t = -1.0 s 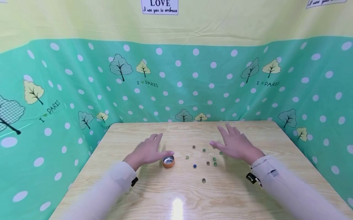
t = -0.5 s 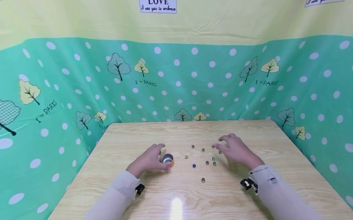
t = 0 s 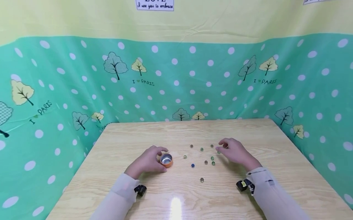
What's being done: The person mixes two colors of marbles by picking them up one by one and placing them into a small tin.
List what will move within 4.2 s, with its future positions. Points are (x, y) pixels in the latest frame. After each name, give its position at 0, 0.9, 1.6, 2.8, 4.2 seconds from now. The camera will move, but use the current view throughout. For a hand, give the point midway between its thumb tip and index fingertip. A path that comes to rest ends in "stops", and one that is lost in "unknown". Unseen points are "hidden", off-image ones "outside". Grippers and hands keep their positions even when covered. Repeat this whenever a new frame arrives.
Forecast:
green glass marble: (219, 152) (219, 152) (219, 152) (217, 150) (199, 148)
right hand: (217, 147) (217, 154) (217, 154) (216, 152) (197, 150)

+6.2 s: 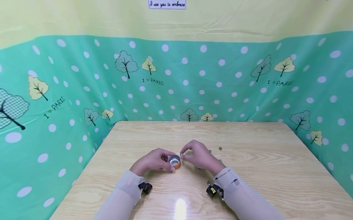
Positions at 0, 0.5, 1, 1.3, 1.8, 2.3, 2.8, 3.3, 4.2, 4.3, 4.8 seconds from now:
right hand: (178, 157) (176, 160) (177, 162) (178, 162) (179, 160) (183, 155) (191, 149) (203, 141) (217, 148) stops

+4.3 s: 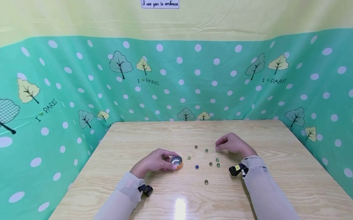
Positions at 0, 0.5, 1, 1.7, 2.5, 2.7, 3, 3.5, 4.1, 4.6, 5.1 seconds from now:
brown glass marble: hidden (217, 147) (216, 147) (216, 146) (214, 143) (213, 143) (210, 143) (205, 144) (199, 146) (195, 148) (190, 151)
right hand: (214, 148) (215, 149) (215, 148) (215, 146) (212, 144) (212, 144) (209, 144) (204, 145) (198, 149) (193, 151) (188, 154)

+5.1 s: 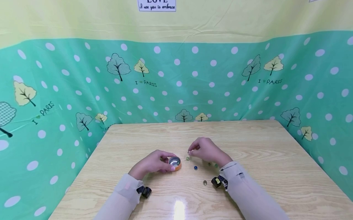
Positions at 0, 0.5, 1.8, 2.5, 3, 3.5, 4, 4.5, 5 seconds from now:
brown glass marble: (189, 152) (184, 156) (179, 160) hidden hidden hidden hidden hidden hidden
right hand: (187, 155) (182, 159) (177, 163) (178, 161) (182, 158) (187, 154) (192, 150) (199, 148) (202, 151)

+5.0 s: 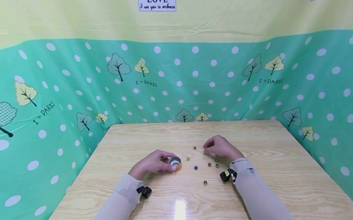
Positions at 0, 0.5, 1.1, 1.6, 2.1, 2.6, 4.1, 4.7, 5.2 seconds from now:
green glass marble: (205, 150) (205, 151) (203, 150) (202, 149) (200, 149) (196, 149) (186, 153) (183, 156) (179, 159)
right hand: (202, 151) (203, 152) (202, 152) (200, 151) (198, 150) (195, 151) (183, 156) (180, 158) (177, 161)

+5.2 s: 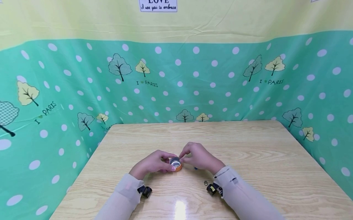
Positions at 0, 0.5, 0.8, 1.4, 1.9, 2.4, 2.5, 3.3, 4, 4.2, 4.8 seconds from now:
right hand: (178, 161) (176, 164) (176, 164) (176, 163) (179, 160) (182, 156) (183, 155) (189, 151) (192, 151) (193, 152) (197, 146)

